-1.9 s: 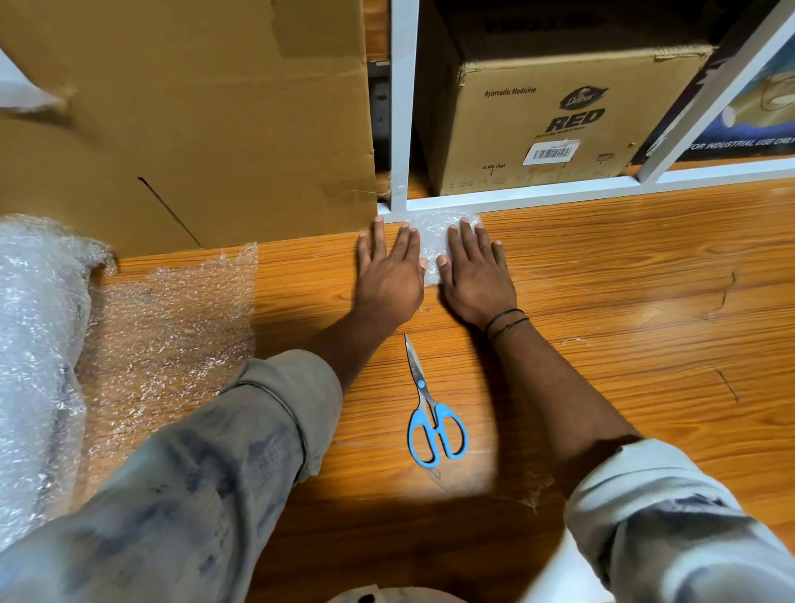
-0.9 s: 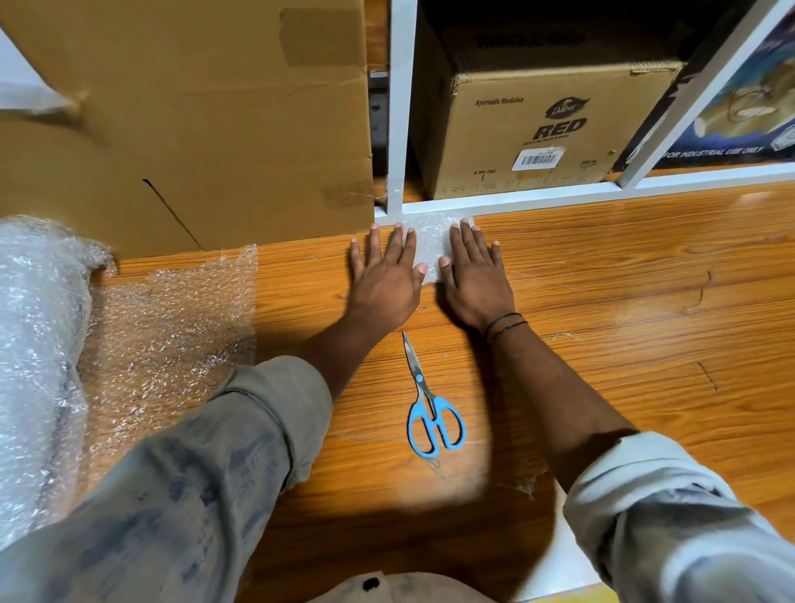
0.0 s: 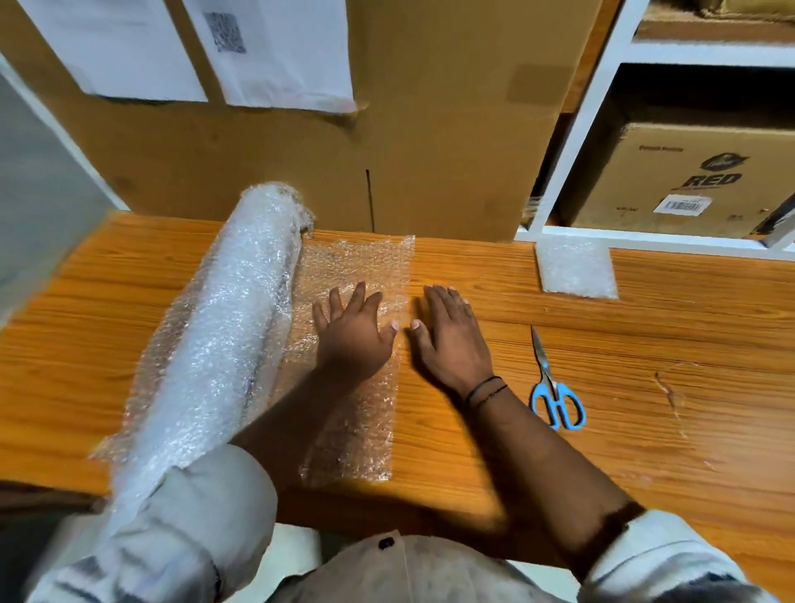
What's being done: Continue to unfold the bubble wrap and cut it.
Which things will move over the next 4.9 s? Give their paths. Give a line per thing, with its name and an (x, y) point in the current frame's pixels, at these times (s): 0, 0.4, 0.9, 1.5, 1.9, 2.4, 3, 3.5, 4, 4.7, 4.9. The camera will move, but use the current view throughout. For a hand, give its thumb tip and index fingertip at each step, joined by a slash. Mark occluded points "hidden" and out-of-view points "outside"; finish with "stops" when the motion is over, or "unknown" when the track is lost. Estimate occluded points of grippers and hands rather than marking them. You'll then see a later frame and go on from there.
blue-handled scissors: (549, 382) (549, 382) (549, 382) (549, 382) (549, 382) (539, 372) (526, 396) (448, 409) (353, 514) (322, 587) (319, 593)
bubble wrap roll: (221, 342) (221, 342) (234, 327) (227, 329) (237, 327) (230, 334) (222, 348) (222, 348) (217, 358) (213, 365) (212, 367)
left hand: (389, 322)/(373, 292) (327, 357)/(329, 321) (291, 369)/(296, 332) (283, 385)/(279, 335) (301, 389)/(296, 343) (352, 413)/(348, 359) (343, 443)/(344, 385) (328, 477)/(340, 418) (318, 490)/(319, 470) (316, 479)/(318, 470) (317, 482)/(321, 475)
right hand: (414, 323)/(427, 289) (340, 361)/(351, 324) (309, 373)/(336, 338) (341, 382)/(370, 344) (363, 378)/(389, 340) (477, 400)/(529, 387) (494, 425)/(511, 406) (429, 432)/(446, 421) (307, 544)/(326, 529) (290, 598)/outside (293, 598)/outside

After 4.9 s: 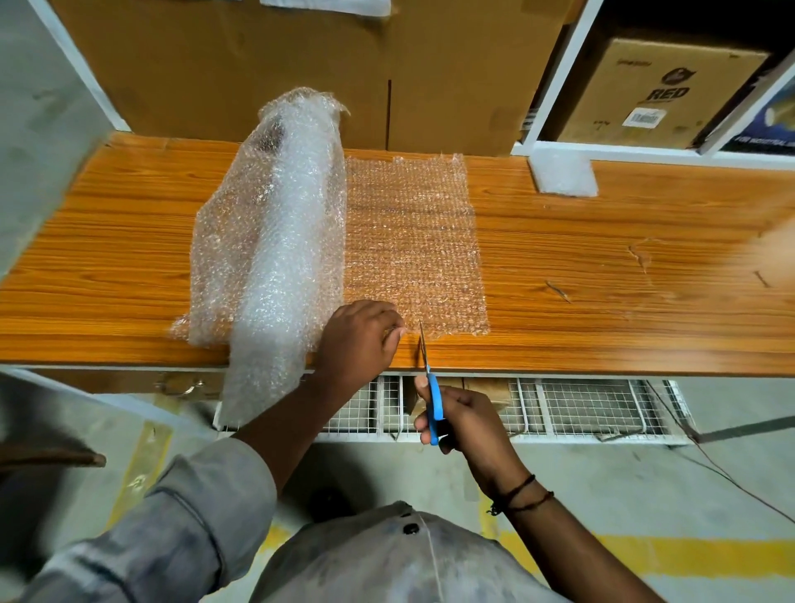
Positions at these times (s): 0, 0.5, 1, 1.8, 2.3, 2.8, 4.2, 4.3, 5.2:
blue-handled scissors: (430, 383) (424, 375) (420, 357) (420, 336) (418, 321) (416, 307) (418, 260) (419, 260) (438, 272)
bubble wrap roll: (284, 252) (286, 253) (287, 256) (289, 259) (288, 258) (288, 255) (288, 249) (288, 250) (288, 236)
left hand: (397, 331)/(398, 327) (397, 329)/(400, 322) (397, 331)/(402, 323) (389, 330)/(402, 318) (390, 327)/(397, 321) (389, 327)/(397, 323) (390, 328)/(396, 327) (392, 328)/(396, 328) (406, 254)/(407, 245)
right hand: (417, 380)/(412, 402) (411, 368)/(407, 393) (406, 348)/(410, 381) (408, 330)/(413, 369) (406, 310)/(409, 346) (404, 300)/(407, 333) (409, 258)/(414, 275) (414, 261)/(418, 279) (422, 264)/(423, 290)

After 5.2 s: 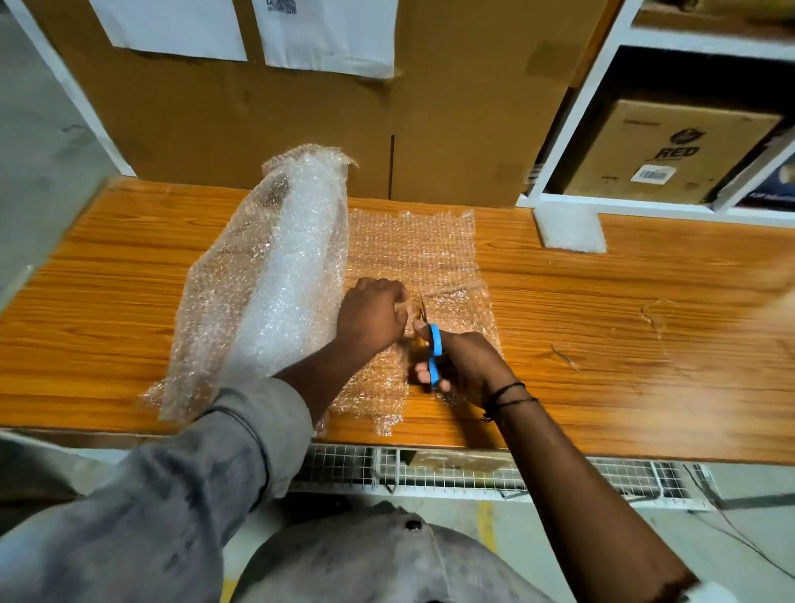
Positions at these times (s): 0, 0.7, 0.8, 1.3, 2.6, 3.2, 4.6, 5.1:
blue-handled scissors: (432, 337) (417, 316) (416, 311) (411, 302) (414, 270) (416, 254) (423, 246) (425, 240)
bubble wrap roll: (283, 286) (272, 262) (272, 262) (275, 263) (282, 263) (281, 260) (287, 229) (290, 229)
left hand: (402, 310)/(404, 300) (396, 295)/(395, 291) (395, 296)/(394, 291) (387, 300)/(393, 291) (396, 291)/(394, 287) (397, 291)/(397, 290) (404, 235)/(406, 231) (402, 239)/(404, 227)
right hand: (416, 327)/(418, 352) (406, 307)/(415, 338) (407, 303)/(414, 333) (407, 295)/(413, 313) (404, 265)/(416, 288) (407, 255)/(420, 271) (418, 245)/(425, 262) (409, 235)/(423, 259)

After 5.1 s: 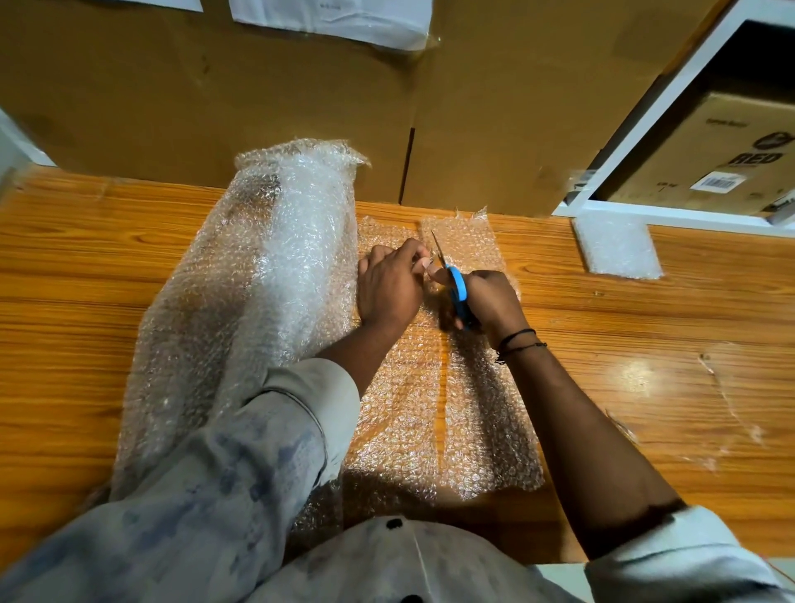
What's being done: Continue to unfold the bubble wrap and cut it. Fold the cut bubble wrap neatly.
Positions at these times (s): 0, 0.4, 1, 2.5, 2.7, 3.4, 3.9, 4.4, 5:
blue-handled scissors: (453, 277) (450, 268) (456, 268) (515, 355) (537, 383) (732, 402) outside outside outside
bubble wrap roll: (280, 288) (281, 287) (282, 290) (299, 363) stops
cut bubble wrap piece: (484, 357) (484, 357) (484, 357) (484, 357) (484, 357) (494, 329) (512, 336) (502, 336) (509, 335)
left hand: (420, 269)/(424, 255) (415, 270)/(423, 254) (415, 268)/(421, 253) (432, 290)/(429, 270) (445, 328)/(452, 299) (474, 331)/(472, 309) (501, 392)/(494, 376) (492, 400)/(489, 390) (501, 398)/(492, 392)
right hand: (435, 272)/(449, 298) (435, 271)/(451, 290) (433, 263)/(450, 286) (478, 325)/(480, 315) (473, 332)/(478, 320) (551, 347)/(571, 345) (578, 382)/(584, 373) (559, 420)/(551, 394) (543, 433)/(537, 425)

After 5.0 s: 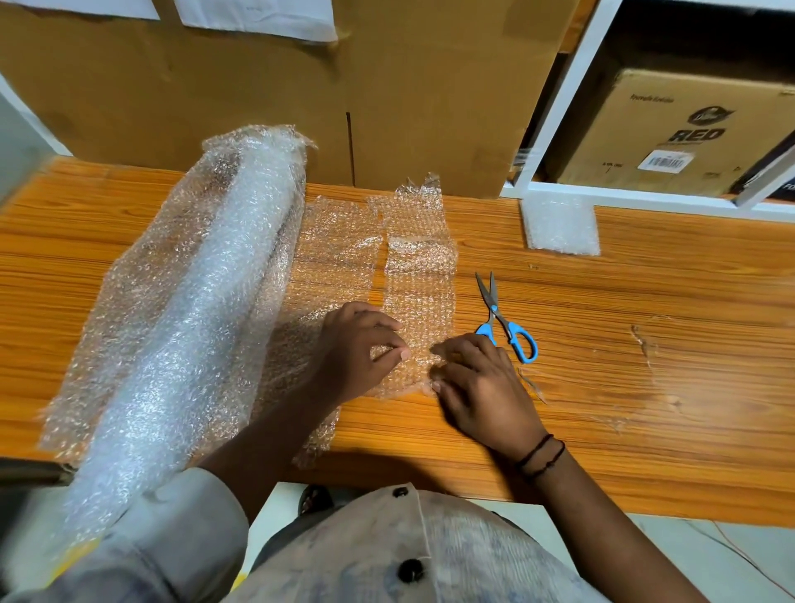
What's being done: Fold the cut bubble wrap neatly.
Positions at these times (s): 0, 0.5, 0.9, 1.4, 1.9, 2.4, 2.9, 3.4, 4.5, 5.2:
cut bubble wrap piece: (417, 292) (418, 274) (421, 269) (419, 267) (422, 272) (424, 286) (425, 269) (428, 262) (423, 279) (420, 256)
left hand: (404, 347)/(402, 344) (396, 307)/(378, 295) (392, 317)/(380, 269) (388, 324)/(388, 297) (411, 349)/(414, 310) (396, 314)/(399, 299) (398, 301)/(387, 253) (397, 293)/(404, 261) (401, 267)/(395, 262) (390, 270)/(381, 237)
right hand: (441, 380)/(439, 374) (451, 295)/(451, 304) (473, 268)/(467, 265) (427, 339)/(426, 318) (431, 338)/(433, 332) (444, 328)/(450, 303) (451, 271)/(464, 245) (427, 304)/(433, 281) (446, 294)/(445, 289) (457, 251)/(467, 233)

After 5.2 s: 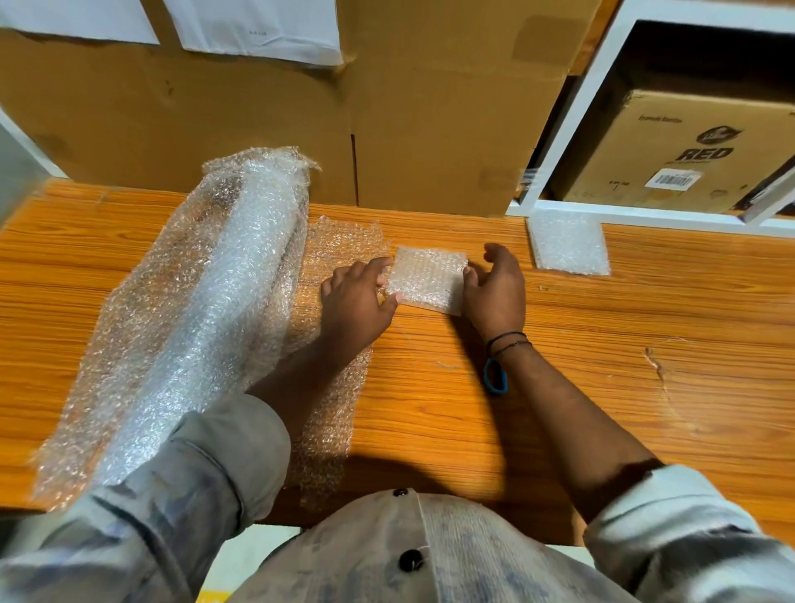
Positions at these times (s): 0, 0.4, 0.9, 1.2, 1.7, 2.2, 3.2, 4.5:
cut bubble wrap piece: (427, 279) (429, 271) (428, 270) (429, 278) (439, 284) (474, 281) (572, 234) (556, 239)
left hand: (398, 295)/(388, 261) (408, 311)/(407, 286) (397, 302)/(400, 277) (397, 287)/(412, 277) (409, 270)/(426, 247) (445, 263)/(444, 231) (557, 227)/(548, 206) (547, 246)/(537, 219)
right hand: (466, 275)/(476, 256) (431, 310)/(439, 294) (437, 302)/(437, 297) (439, 276)/(445, 270) (449, 263)/(456, 253) (487, 258)/(520, 233) (600, 220)/(601, 209) (559, 245)/(564, 220)

